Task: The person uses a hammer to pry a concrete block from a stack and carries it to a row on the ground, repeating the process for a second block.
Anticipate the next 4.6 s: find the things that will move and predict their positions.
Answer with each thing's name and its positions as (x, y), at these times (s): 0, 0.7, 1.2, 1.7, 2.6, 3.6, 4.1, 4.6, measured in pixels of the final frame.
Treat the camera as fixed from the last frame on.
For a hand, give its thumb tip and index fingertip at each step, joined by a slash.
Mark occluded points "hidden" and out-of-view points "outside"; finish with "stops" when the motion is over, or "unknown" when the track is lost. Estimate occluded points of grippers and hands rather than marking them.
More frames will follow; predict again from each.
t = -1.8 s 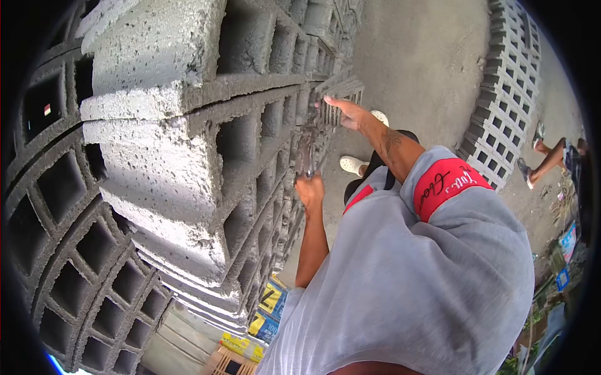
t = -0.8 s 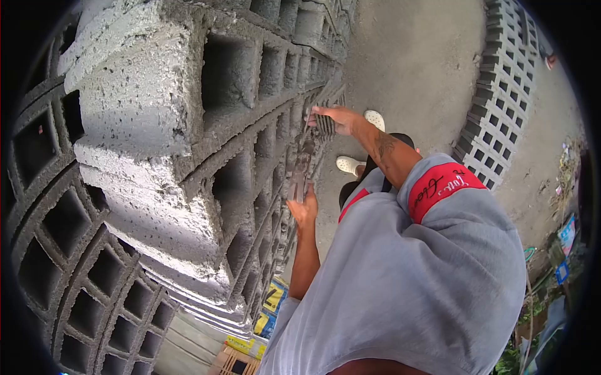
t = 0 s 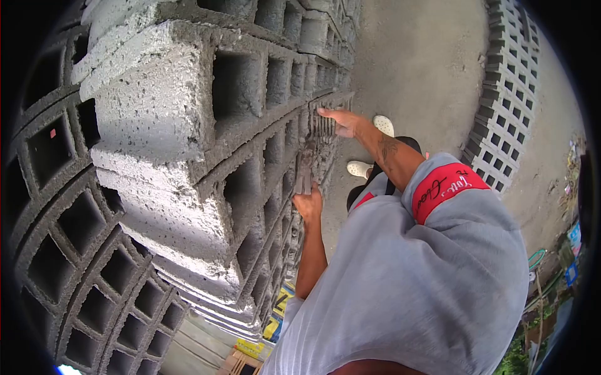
steel claw hammer: (304, 172) (331, 178) (403, 130) (461, 115) (475, 79) (482, 80) (482, 89) (439, 90)
bundle of thin gray block-mold frames: (325, 122) (373, 118) (446, 115) (493, 115) (493, 112) (498, 107) stops
left hand: (311, 177)/(308, 180) (341, 190)/(332, 192) (409, 148)/(394, 151) (467, 132)/(455, 130) (484, 98)/(472, 94) (490, 99)/(479, 95) (487, 114)/(476, 117) (450, 103)/(446, 110)
right hand: (319, 109)/(316, 114) (377, 136)/(373, 125) (497, 117)/(485, 112) (539, 117)/(534, 112) (543, 120)/(539, 120) (528, 144)/(530, 149) (543, 130)/(540, 127) (526, 57)/(520, 69)

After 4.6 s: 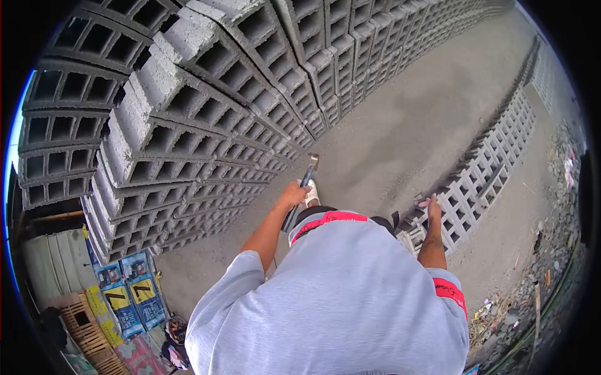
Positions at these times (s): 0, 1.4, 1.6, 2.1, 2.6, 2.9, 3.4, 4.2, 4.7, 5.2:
steel claw hammer: (308, 175) (242, 123) (207, 115) (284, 118) (304, 70) (300, 96) (301, 58) outside (349, 62) outside
bundle of thin gray block-mold frames: hidden (308, 128) (314, 125) (316, 113) (333, 92) (335, 93) (354, 81) (370, 75) (370, 66) (389, 60)
left hand: (311, 187)/(306, 191) (237, 130)/(240, 149) (210, 109)/(230, 115) (278, 128)/(278, 141) (300, 76)/(295, 89) (296, 104)/(294, 120) (323, 48)/(322, 54) outside (348, 65)/(344, 82) outside/(387, 0)
right hand: (434, 193)/(424, 203) (301, 93)/(296, 104) (319, 87)/(302, 95) (325, 73)/(315, 90) (345, 54)/(329, 66) (348, 55)/(335, 68) (370, 46)/(352, 55) (395, 41)/(375, 47) (393, 31)/(373, 40) (411, 28)/(392, 34)

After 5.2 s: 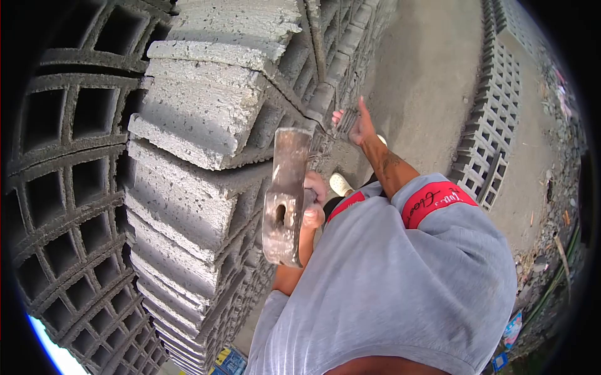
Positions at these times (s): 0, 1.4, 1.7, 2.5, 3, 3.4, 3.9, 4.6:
steel claw hammer: (287, 199) (338, 191) (343, 190) (438, 170) (451, 164) (457, 167) (459, 182) (335, 238)
bundle of thin gray block-mold frames: (347, 124) (370, 141) (422, 159) (459, 211) (461, 227) (467, 225) (467, 225) hidden
left hand: (313, 213)/(319, 190) (337, 203)/(334, 220) (340, 196)/(334, 213) (440, 166)/(431, 182) (453, 162)/(445, 175) (459, 164)/(452, 177) (459, 193)/(446, 198) (341, 250)/(338, 255)
right hand: (364, 98)/(340, 111) (381, 127)/(376, 134) (435, 151)/(436, 160) (483, 218)/(480, 222) (486, 238)/(488, 241) (483, 238)/(490, 245) (469, 228)/(462, 230) (451, 152)/(443, 162)

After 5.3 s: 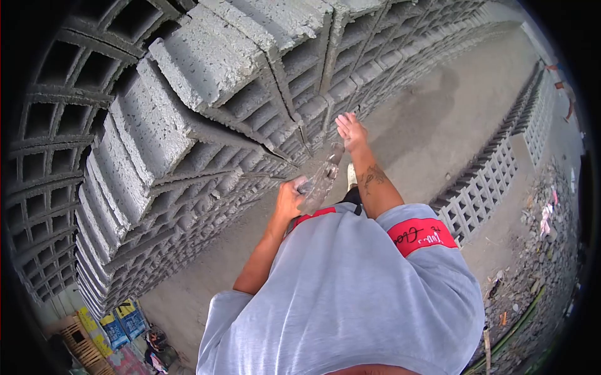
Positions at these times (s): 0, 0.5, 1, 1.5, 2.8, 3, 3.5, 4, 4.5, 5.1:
steel claw hammer: (317, 180) (337, 134) (324, 139) (332, 139) (359, 109) (382, 88) (371, 93) (378, 89) (424, 51) (405, 76)
bundle of thin gray block-mold frames: hidden hidden hidden (370, 119) (388, 84) (397, 84) (401, 71) (403, 72) (421, 68) (421, 61)
left hand: (311, 189)/(304, 187) (334, 132)/(330, 135) (336, 144)/(325, 145) (327, 155)/(321, 157) (368, 125)/(363, 131) (392, 99)/(386, 102) (381, 110)/(376, 116) (384, 105)/(378, 110) (432, 48)/(429, 49) (413, 85)/(408, 90)
right hand: (352, 112)/(344, 113) (365, 90)/(343, 100) (369, 87)/(345, 101) (381, 94)/(372, 103) (398, 70)/(384, 83) (408, 69)/(389, 80) (415, 59)/(393, 68) (416, 60)/(397, 67) (434, 59)/(416, 63) (434, 52)/(413, 58)

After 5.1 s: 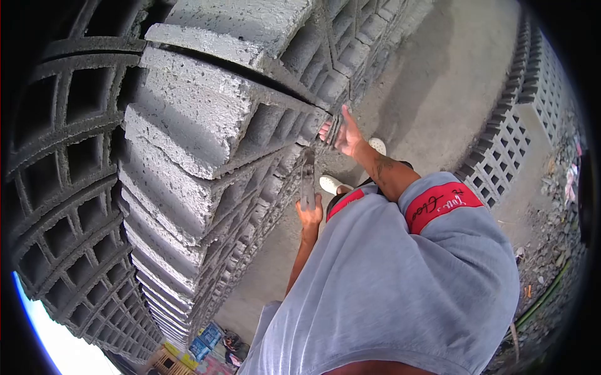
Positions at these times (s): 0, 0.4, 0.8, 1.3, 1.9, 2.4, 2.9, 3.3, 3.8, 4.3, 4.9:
steel claw hammer: (308, 180) (315, 172) (321, 213) (328, 156) (344, 107) (350, 143) (349, 163) (393, 175) (437, 194) (443, 184) (447, 190)
bundle of thin gray block-mold frames: (333, 130) (345, 130) (344, 106) (354, 115) (362, 95) (364, 110) (414, 154) (431, 185) (443, 190) (453, 195) (459, 197)
left hand: (318, 193)/(314, 199) (324, 194)/(322, 200) (340, 153)/(335, 160) (335, 176)/(330, 184) (355, 105)/(351, 110) (355, 164)/(348, 170) (339, 178)/(332, 179) (389, 195)/(387, 195) (429, 212)/(431, 214) (436, 201)/(436, 203) (441, 209)/(432, 206)
right hand: (348, 107)/(325, 123) (360, 105)/(342, 119) (368, 78)/(344, 89) (370, 83)/(354, 93) (386, 51)/(367, 61) (393, 78)/(386, 83) (447, 160)/(449, 163) (481, 205)/(479, 209) (492, 217)/(490, 217) (500, 229)/(504, 235) (467, 236)/(463, 238)

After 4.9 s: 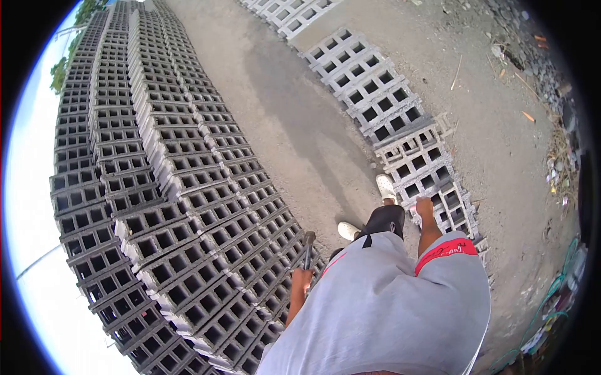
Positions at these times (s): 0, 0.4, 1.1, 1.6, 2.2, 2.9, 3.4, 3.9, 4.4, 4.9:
steel claw hammer: (308, 253) (305, 258) (231, 265) (218, 290) (219, 254) (165, 262) (199, 219) (195, 217) (131, 234) (195, 203)
bundle of thin gray block-mold frames: hidden hidden hidden hidden (215, 227) (200, 201) (190, 196) (191, 196) (183, 178) (180, 177)
left hand: (314, 271)/(308, 276) (313, 269)/(316, 275) (239, 274)/(246, 274) (218, 292)/(223, 287) (222, 258)/(235, 261) (161, 263)/(173, 255) (200, 219)/(208, 222) (195, 218)/(206, 218) (127, 225)/(138, 216) (196, 208)/(206, 211)
right hand: (415, 197)/(418, 200) (366, 129)/(379, 141) (224, 213)/(240, 212) (205, 232)/(219, 238) (203, 216)/(214, 226) (186, 196)/(198, 200) (175, 189)/(194, 197) (176, 188)/(195, 196) (172, 169)/(184, 179) (171, 166)/(179, 176)

